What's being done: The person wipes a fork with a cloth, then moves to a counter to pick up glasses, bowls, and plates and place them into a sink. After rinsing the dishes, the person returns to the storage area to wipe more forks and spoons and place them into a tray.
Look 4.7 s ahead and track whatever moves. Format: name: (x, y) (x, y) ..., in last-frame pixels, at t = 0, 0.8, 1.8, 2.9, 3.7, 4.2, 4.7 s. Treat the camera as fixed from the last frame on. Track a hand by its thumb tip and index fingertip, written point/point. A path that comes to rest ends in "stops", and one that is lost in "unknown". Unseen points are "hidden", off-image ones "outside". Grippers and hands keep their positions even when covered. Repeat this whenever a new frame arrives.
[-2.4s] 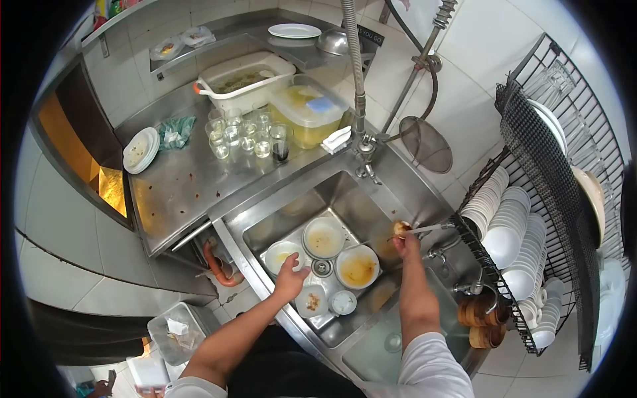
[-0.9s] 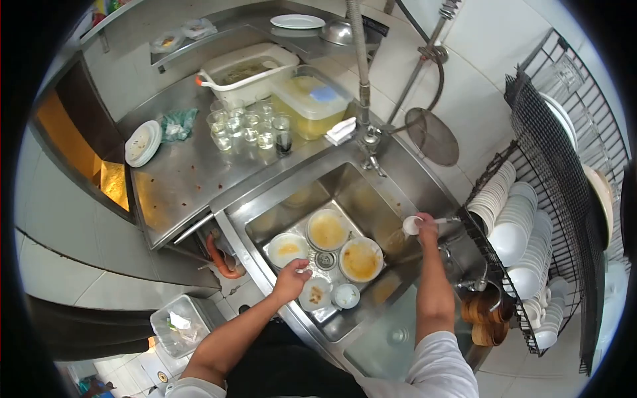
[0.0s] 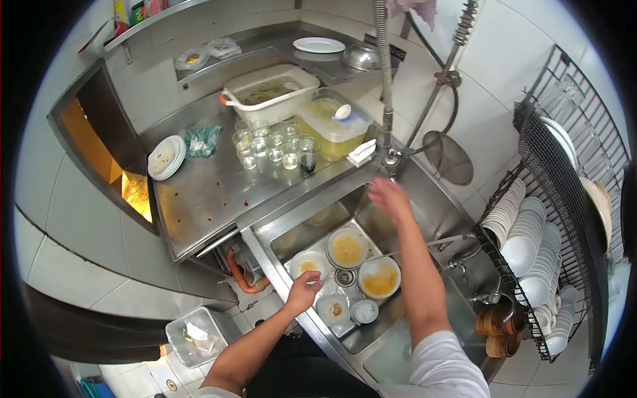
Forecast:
white ceramic soup spoon: (342, 112) hidden hidden hidden (284, 86) stops
square white dish with food scraps: (161, 159) (161, 159) (161, 159) (161, 159) (157, 154) (164, 175) (184, 196)
smaller round white plate: (168, 158) (168, 158) (168, 158) (168, 158) (164, 157) (171, 179) (188, 200)
large round white plate: (167, 157) (167, 157) (167, 157) (167, 157) (165, 157) (172, 180) (191, 200)
left hand: (322, 282)/(319, 274) (381, 301)/(381, 295) (377, 287)/(376, 289) (260, 212)/(262, 207) (163, 168)/(163, 172) (174, 193)/(172, 201) (198, 221)/(200, 226)
right hand: (382, 182)/(378, 183) (402, 294)/(400, 286) (423, 315)/(422, 318) (366, 265)/(373, 252) (273, 217)/(276, 211) (185, 175)/(186, 169) (201, 189)/(205, 189)

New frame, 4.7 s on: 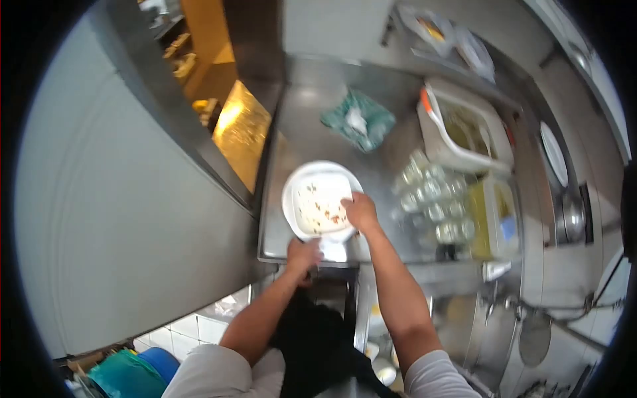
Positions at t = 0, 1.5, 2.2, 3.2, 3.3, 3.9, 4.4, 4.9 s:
square white dish with food scraps: (322, 203) (376, 352) (356, 357) hidden hidden hidden hidden hidden
smaller round white plate: (320, 202) (324, 208) (324, 208) (324, 208) (324, 208) (324, 208) (325, 202) (391, 198)
crumpled white paper napkin: hidden hidden hidden (358, 275) (344, 276) (288, 300) (228, 299) hidden
left hand: (317, 235)/(314, 236) (300, 306)/(291, 296) (301, 297)/(295, 289) (349, 272)/(353, 266) (342, 276)/(346, 266) (281, 297)/(283, 292) (240, 308)/(228, 296) (293, 277)/(290, 268)
right hand: (345, 200)/(347, 199) (394, 344)/(394, 341) (361, 352)/(361, 341) (360, 278)/(361, 264) (352, 274)/(350, 267) (336, 263)/(330, 249) (342, 198)/(354, 187) (423, 201)/(426, 193)

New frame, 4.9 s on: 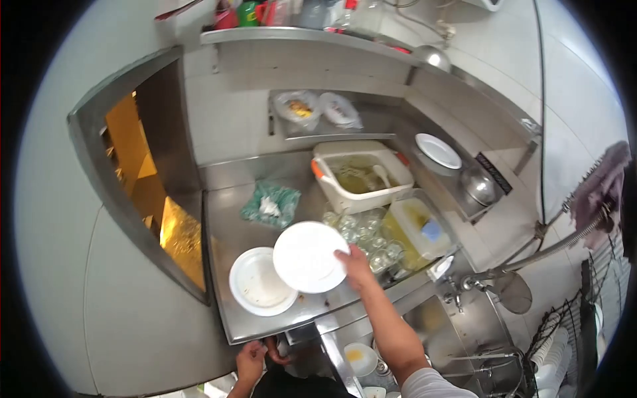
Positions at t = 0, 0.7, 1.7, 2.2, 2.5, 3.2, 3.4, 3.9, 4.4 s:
smaller round white plate: (311, 257) (435, 150) hidden hidden hidden hidden hidden hidden (444, 172)
large round white plate: (263, 282) (265, 281) (323, 324) (411, 366) (419, 366) stops
left hand: (263, 349)/(258, 343) (251, 298)/(248, 298) (300, 340)/(305, 328) (389, 366)/(381, 360) (333, 367)/(329, 363) (282, 382)/(277, 381) (285, 383)/(280, 381) (289, 388)/(283, 385) (359, 391)/(356, 387)
right hand: (336, 248)/(337, 241) (459, 156)/(455, 156) (372, 350)/(361, 344) (417, 383)/(415, 375) (418, 380)/(418, 377) (412, 385)/(407, 385) (417, 383)/(413, 383) outside outside

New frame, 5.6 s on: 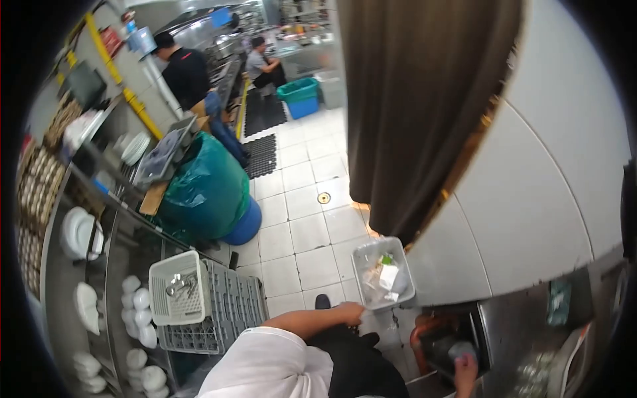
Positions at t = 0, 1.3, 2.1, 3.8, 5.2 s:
grey-blue cloth: (159, 157) (159, 157) (159, 157) (159, 157) (204, 129)
left hand: (359, 322)/(361, 312) (335, 290)/(334, 288) (334, 311)/(333, 303) unknown
right hand: (457, 359)/(464, 353) outside outside unknown

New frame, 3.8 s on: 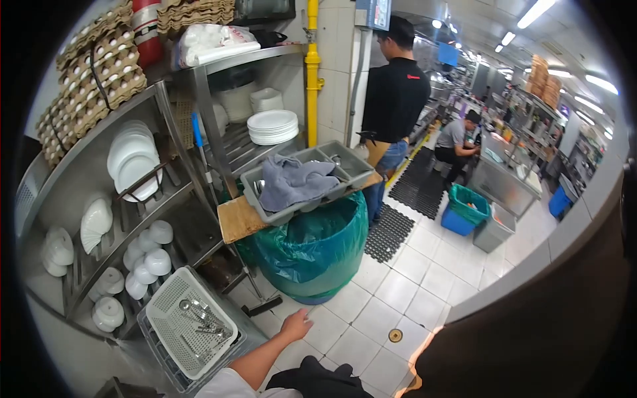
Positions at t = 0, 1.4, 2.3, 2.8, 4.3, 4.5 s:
grey-blue cloth: (297, 181) (374, 241) (336, 266) (283, 287) hidden hidden

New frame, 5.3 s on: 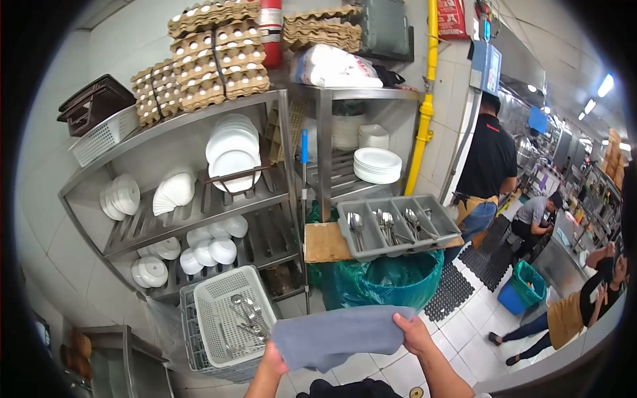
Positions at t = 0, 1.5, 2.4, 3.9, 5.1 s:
grey-blue cloth: (340, 336) (392, 319) (337, 324) (337, 323) (331, 317)
bunch of metal forks: (244, 333) (244, 333) (244, 333) (240, 321) (249, 318)
left hand: (284, 327)/(305, 326) (331, 297)/(330, 301) (228, 342)/(228, 340) (246, 331)/(242, 327) (257, 324)/(252, 327)
right hand: (393, 316)/(388, 310) (446, 307)/(440, 311) (321, 327)/(323, 320) (328, 325)/(319, 315) (321, 317)/(307, 307)

